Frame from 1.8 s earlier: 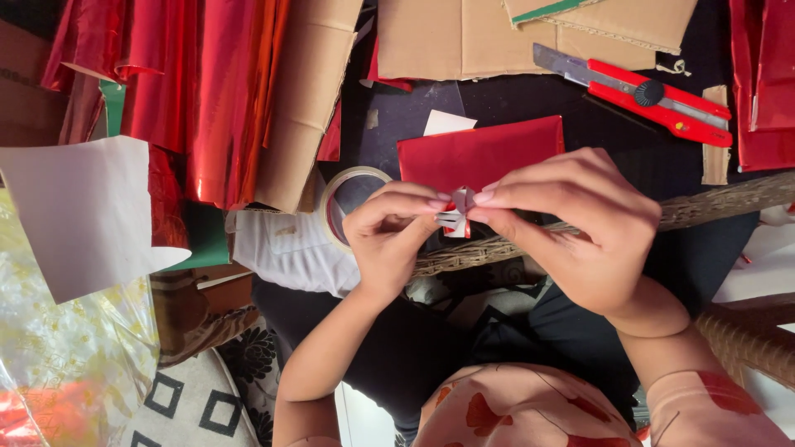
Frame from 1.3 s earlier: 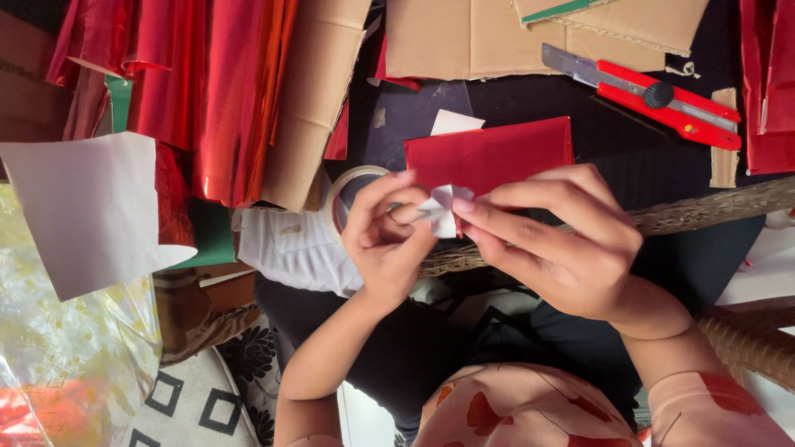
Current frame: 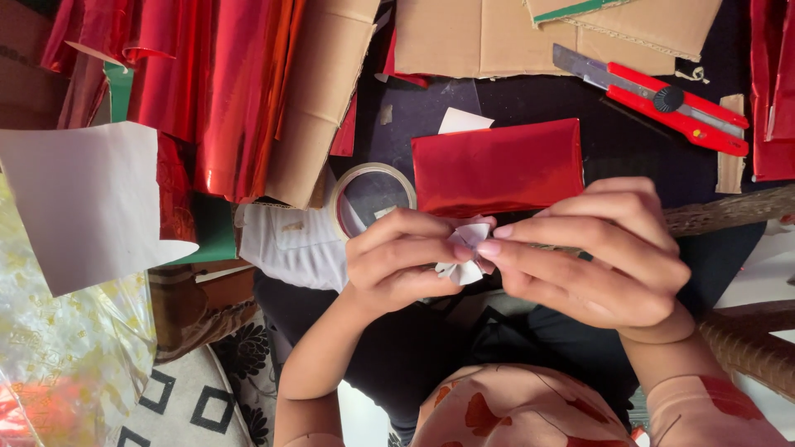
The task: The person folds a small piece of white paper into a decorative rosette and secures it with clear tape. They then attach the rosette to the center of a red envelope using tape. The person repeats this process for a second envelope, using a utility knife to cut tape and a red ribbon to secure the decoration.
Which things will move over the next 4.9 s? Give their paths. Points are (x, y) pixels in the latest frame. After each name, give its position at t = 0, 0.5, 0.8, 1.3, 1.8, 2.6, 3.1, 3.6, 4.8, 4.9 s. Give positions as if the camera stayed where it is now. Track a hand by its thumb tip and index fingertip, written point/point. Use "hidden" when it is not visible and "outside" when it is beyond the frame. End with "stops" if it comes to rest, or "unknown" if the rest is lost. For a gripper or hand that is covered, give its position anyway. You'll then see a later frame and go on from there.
red and white folded foil rosette: (466, 252) (461, 253) (462, 250) (480, 247) (490, 170) (501, 168) (496, 164) (499, 162) (491, 164) (491, 164)
left hand: (458, 272)/(459, 249) (463, 272)/(447, 246) (480, 268)/(456, 230) (436, 282)/(441, 198) (445, 190)/(447, 185) (475, 207)/(482, 168) (483, 199)/(483, 167) (489, 201)/(484, 169) (489, 199)/(471, 146) (487, 197)/(470, 146)
right hand: (492, 236)/(489, 240) (479, 252)/(480, 235) (482, 250)/(487, 224) (496, 240)/(497, 231) (504, 176)/(500, 168) (518, 172)/(516, 165) (509, 170)/(511, 160) (505, 168)/(526, 155) (511, 169)/(501, 148) (509, 167)/(502, 158)

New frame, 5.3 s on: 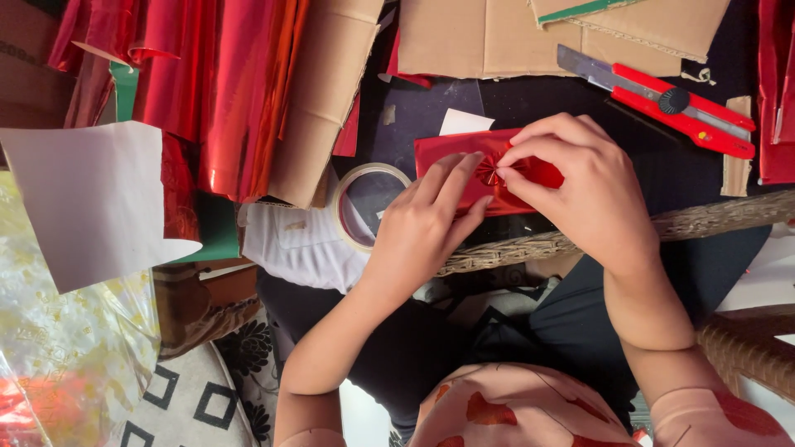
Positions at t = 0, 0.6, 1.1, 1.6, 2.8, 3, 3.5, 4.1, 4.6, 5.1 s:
red and white folded foil rosette: (492, 170) (500, 169) (494, 169) (494, 170) (500, 171) (497, 168) (500, 169) (504, 176) stops
left hand: (487, 199)/(476, 155) (488, 200)/(480, 157) (444, 172)/(445, 148) (443, 172)/(451, 157) (488, 202)/(452, 143) (494, 226)/(454, 139) (492, 224)/(451, 137) (470, 206)/(486, 165) stops
right hand: (507, 168)/(505, 164) (521, 158)/(516, 148) (505, 173)/(509, 174) (503, 166)/(509, 170) (519, 204)/(516, 137) (519, 218)/(524, 115) (512, 223)/(521, 118) (528, 195)/(531, 168) (519, 196)/(520, 161) (506, 203)/(515, 162)

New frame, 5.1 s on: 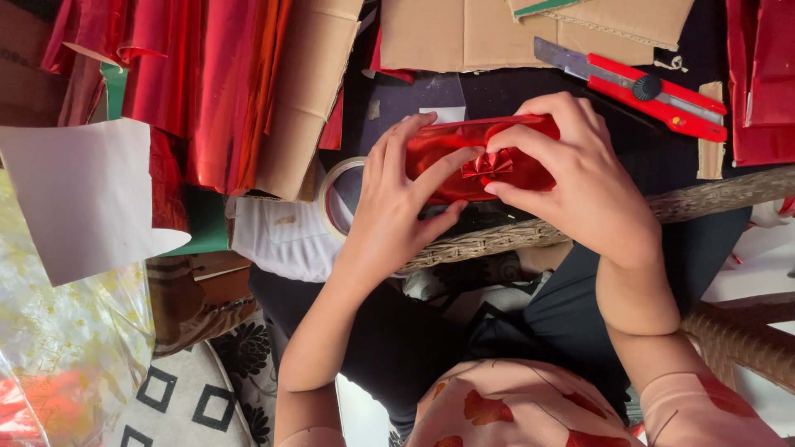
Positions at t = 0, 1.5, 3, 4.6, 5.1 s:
red and white folded foil rosette: (487, 165) (485, 143) hidden hidden hidden
red foil envelope: (482, 158) (488, 138) outside outside outside
cardboard rectangle with green edge: (604, 14) (604, 14) (615, 2) (516, 157) (509, 155)
left hand: (459, 196)/(472, 149) (382, 155)/(355, 124) (413, 157)/(405, 162) (481, 197)/(473, 169) (476, 195)/(474, 177)
right hand: (489, 189)/(496, 149) (534, 172)/(595, 26) (594, 5)/outside outside (482, 7)/outside

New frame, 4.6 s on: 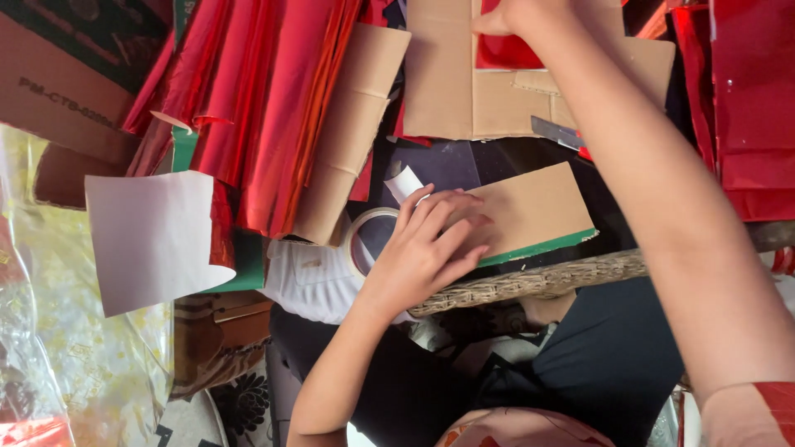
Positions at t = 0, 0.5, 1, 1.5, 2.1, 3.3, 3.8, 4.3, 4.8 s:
red foil envelope: (509, 43) (485, 88) stops
cardboard rectangle with green edge: (522, 216) (515, 214) (501, 223) stops
bundle of red foil sheets: (293, 118) (293, 118) (281, 124) (280, 134) (286, 136) (348, 125) (357, 125) (283, 148) (271, 131)
left hand: (491, 250)/(484, 225) (487, 248)/(485, 233) (480, 240)/(480, 234) (470, 234)/(470, 231) (471, 234)/(473, 228) (448, 208)/(444, 192) (391, 179)/(327, 149) (285, 186)/(256, 202) (244, 167)/(195, 177)
right hand: (486, 30)/(530, 6) (486, 94)/(463, 17) (366, 42)/(358, 40) unknown

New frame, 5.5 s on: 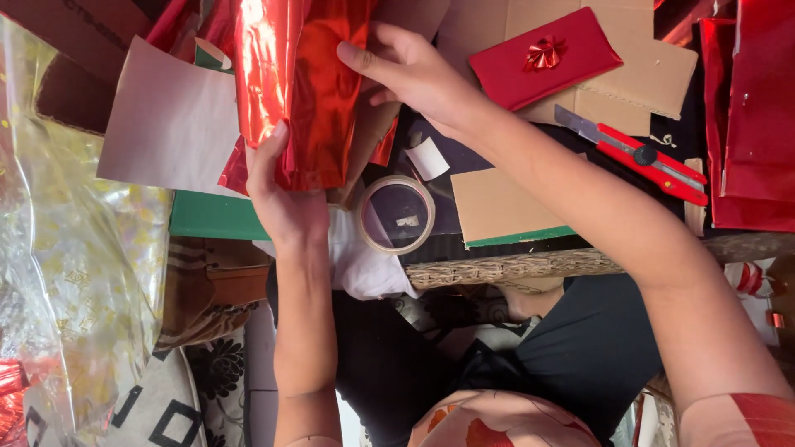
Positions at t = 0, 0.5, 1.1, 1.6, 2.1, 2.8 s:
bundle of red foil sheets: (302, 81) (250, 88) (280, 86) (267, 77) (299, 71) (298, 68)
left hand: (284, 128)/(268, 97) (257, 137)/(211, 124) (275, 118)/(158, 128) (291, 157)/(269, 106) (352, 124)/(331, 102) (309, 119)/(319, 95)
right hand: (343, 49)/(331, 37) (298, 58)/(303, 8) (342, 75)/(324, 22) (304, 68)/(296, 6) (334, 72)/(349, 46) (421, 70)/(417, 76)

